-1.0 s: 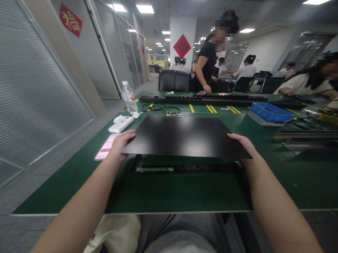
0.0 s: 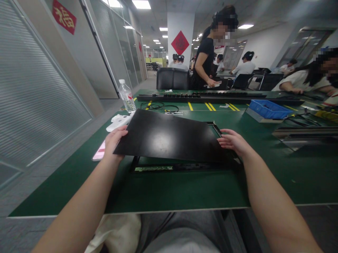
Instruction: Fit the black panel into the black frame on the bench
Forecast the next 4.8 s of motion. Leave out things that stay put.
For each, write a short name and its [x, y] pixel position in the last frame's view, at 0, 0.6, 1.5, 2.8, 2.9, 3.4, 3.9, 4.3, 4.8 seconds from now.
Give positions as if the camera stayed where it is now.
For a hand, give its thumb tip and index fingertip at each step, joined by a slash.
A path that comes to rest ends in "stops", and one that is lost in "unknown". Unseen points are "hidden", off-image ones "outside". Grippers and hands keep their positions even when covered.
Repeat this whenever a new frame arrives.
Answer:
glossy black panel: [172, 136] [174, 135] [180, 138] stops
left hand: [127, 132]/[126, 128] [132, 134]/[131, 129] [142, 136]/[139, 133] [143, 138]/[142, 134] stops
right hand: [220, 136]/[219, 132] [223, 135]/[224, 129] [225, 135]/[226, 132] [222, 137]/[222, 138] stops

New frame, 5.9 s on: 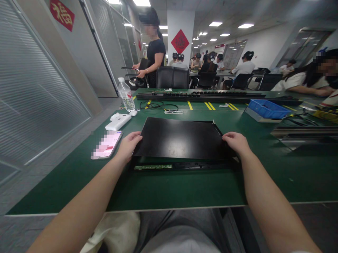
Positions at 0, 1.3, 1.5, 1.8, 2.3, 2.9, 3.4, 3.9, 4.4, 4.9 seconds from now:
left hand: [143, 137]/[143, 134] [144, 137]/[143, 134] [144, 137]/[143, 134] [144, 138]/[143, 134] [145, 143]/[143, 140] [145, 145]/[145, 144] [146, 146]/[145, 144] [148, 145]/[147, 139] [150, 163]/[147, 160] [148, 165]/[144, 162]

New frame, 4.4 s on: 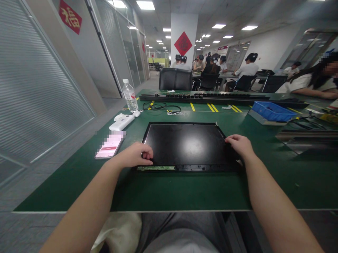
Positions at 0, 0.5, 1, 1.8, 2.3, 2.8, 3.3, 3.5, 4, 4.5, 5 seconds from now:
left hand: [152, 164]/[150, 161] [150, 166]/[146, 163] [150, 165]/[143, 164] [152, 166]/[143, 164] [151, 147]/[146, 149] [143, 145]/[141, 141] [142, 145]/[143, 142] [142, 145]/[145, 143] [143, 142]/[147, 138] [144, 143]/[144, 136] [147, 138]/[144, 134]

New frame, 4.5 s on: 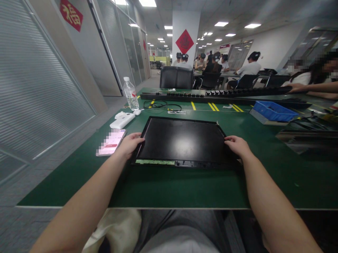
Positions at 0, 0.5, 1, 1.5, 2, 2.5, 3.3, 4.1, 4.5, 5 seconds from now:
glossy black panel: [184, 140] [184, 139] [184, 139] [183, 138] [183, 138] [182, 137] [181, 135] [183, 132] [185, 127] [185, 128]
left hand: [144, 141]/[144, 134] [147, 136]/[144, 132] [147, 137]/[142, 130] [148, 135]/[146, 132] [146, 135]/[147, 132] [145, 135]/[147, 132] [147, 134]/[148, 128] [145, 133]/[146, 125] [139, 131]/[143, 122] [136, 129]/[140, 124]
right hand: [225, 142]/[224, 140] [225, 142]/[224, 141] [229, 144]/[224, 141] [228, 144]/[224, 141] [228, 144]/[223, 140] [227, 144]/[223, 140] [224, 142]/[223, 140] [226, 137]/[227, 136] [234, 128]/[227, 129] [230, 132]/[225, 130]

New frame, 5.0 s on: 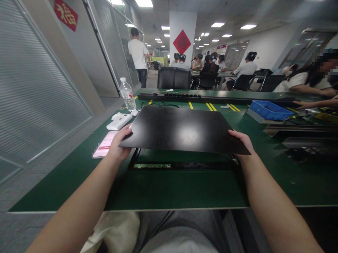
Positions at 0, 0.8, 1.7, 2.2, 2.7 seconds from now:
glossy black panel: [183, 129] [226, 118] [241, 127] [241, 128] [245, 130]
left hand: [133, 130]/[137, 125] [148, 140]/[145, 137] [148, 142]/[147, 141] stops
right hand: [227, 131]/[222, 130] [240, 129]/[246, 128] [245, 136]/[255, 136] [245, 140]/[256, 139] [249, 143]/[261, 141]

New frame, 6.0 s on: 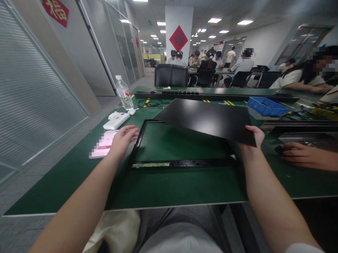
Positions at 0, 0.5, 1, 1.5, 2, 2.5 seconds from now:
glossy black panel: [210, 119] [187, 128] [173, 133] [165, 132] [166, 133] [168, 133]
right hand: [246, 127]/[246, 121] [232, 129]/[228, 124] [218, 137]/[212, 134] [217, 135]/[216, 130] [220, 133]/[221, 128] [221, 133]/[222, 128]

